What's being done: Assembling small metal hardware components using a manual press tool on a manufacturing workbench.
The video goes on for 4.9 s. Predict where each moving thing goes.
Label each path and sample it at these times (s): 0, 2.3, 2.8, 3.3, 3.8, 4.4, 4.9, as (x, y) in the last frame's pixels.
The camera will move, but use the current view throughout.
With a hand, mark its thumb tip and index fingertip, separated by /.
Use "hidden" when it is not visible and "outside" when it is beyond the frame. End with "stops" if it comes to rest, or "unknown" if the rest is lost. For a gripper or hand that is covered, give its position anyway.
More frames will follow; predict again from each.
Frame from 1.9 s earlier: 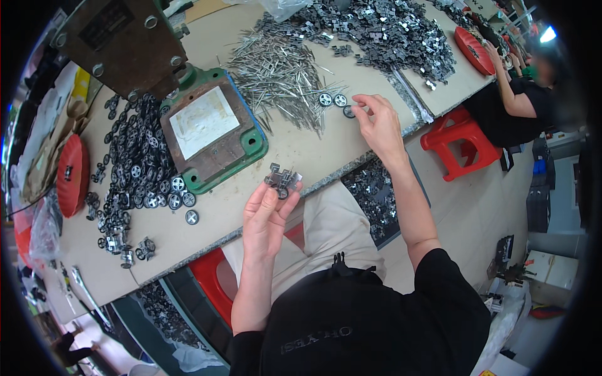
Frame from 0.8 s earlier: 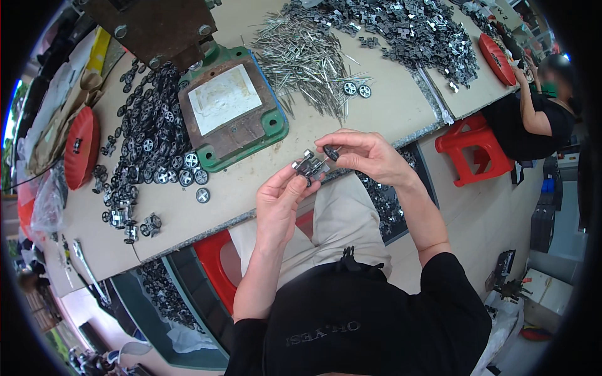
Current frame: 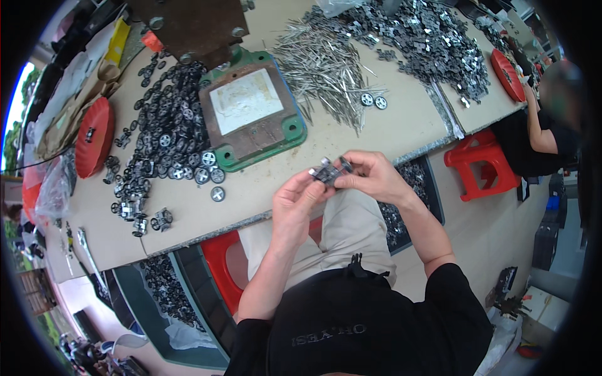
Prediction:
metal roller bracket with axle: (325, 173) (188, 137) hidden hidden hidden hidden hidden
left hand: (317, 184)/(317, 166) (191, 146)/(177, 134) (147, 202)/(130, 200) unknown

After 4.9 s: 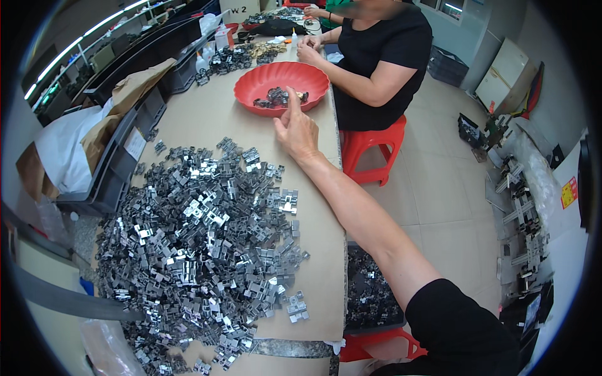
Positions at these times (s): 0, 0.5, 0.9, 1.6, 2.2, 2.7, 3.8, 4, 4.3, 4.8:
right hand: (279, 122)/(292, 89) (282, 118)/(294, 83) (282, 120)/(287, 91) (283, 121)/(282, 99) (279, 118)/(281, 99) (279, 120)/(279, 104) (275, 121)/(276, 111) (273, 120)/(274, 117) (274, 118)/(275, 120) (235, 138)/(234, 134)

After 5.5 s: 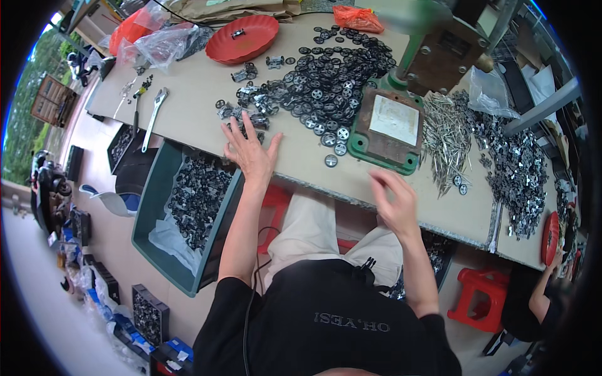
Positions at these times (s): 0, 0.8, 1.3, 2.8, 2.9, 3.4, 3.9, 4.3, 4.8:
large bunch of wheeled metal assemblies: (245, 113) (240, 117) (236, 117) (240, 120) (241, 119) (222, 137) hidden hidden hidden
small bunch of wheeled metal assemblies: (245, 73) (245, 73) (245, 73) (245, 73) (245, 73) (245, 73) (245, 73) (245, 73) (192, 124)
wheeled metal assembly: (276, 62) (278, 64) (227, 85) hidden hidden hidden hidden hidden hidden
small black spoked wheel: hidden hidden hidden (272, 76) (280, 69) (245, 122) hidden hidden hidden
left hand: (279, 136)/(244, 114) (262, 132)/(230, 116) (260, 129)/(222, 116) (254, 132)/(230, 122) (255, 132)/(230, 122) (234, 146)/(211, 133) (185, 208)/(168, 204) (223, 120)/(203, 104) (214, 140)/(202, 120)
right hand: (375, 182)/(374, 173) (286, 65)/(286, 59) (233, 90)/(239, 79) (264, 82)/(271, 79) (270, 76)/(276, 74) (234, 123)/(239, 123) (207, 135)/(214, 134) (260, 76)/(268, 68) (199, 120)/(203, 107)

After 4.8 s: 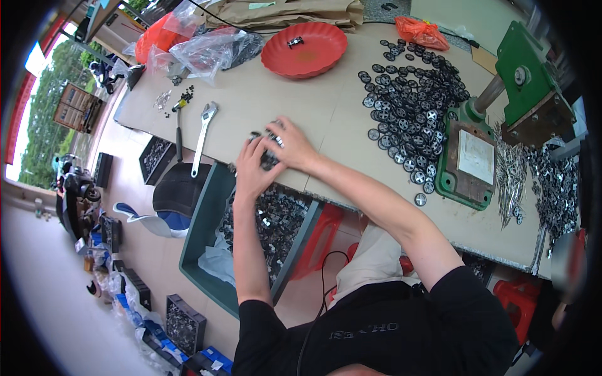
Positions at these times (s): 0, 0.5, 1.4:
left hand: (286, 165)/(270, 140) (256, 215)/(248, 203) (414, 203)/(418, 186)
right hand: (267, 141)/(271, 125) (292, 260)/(289, 246) (511, 219)/(514, 216)

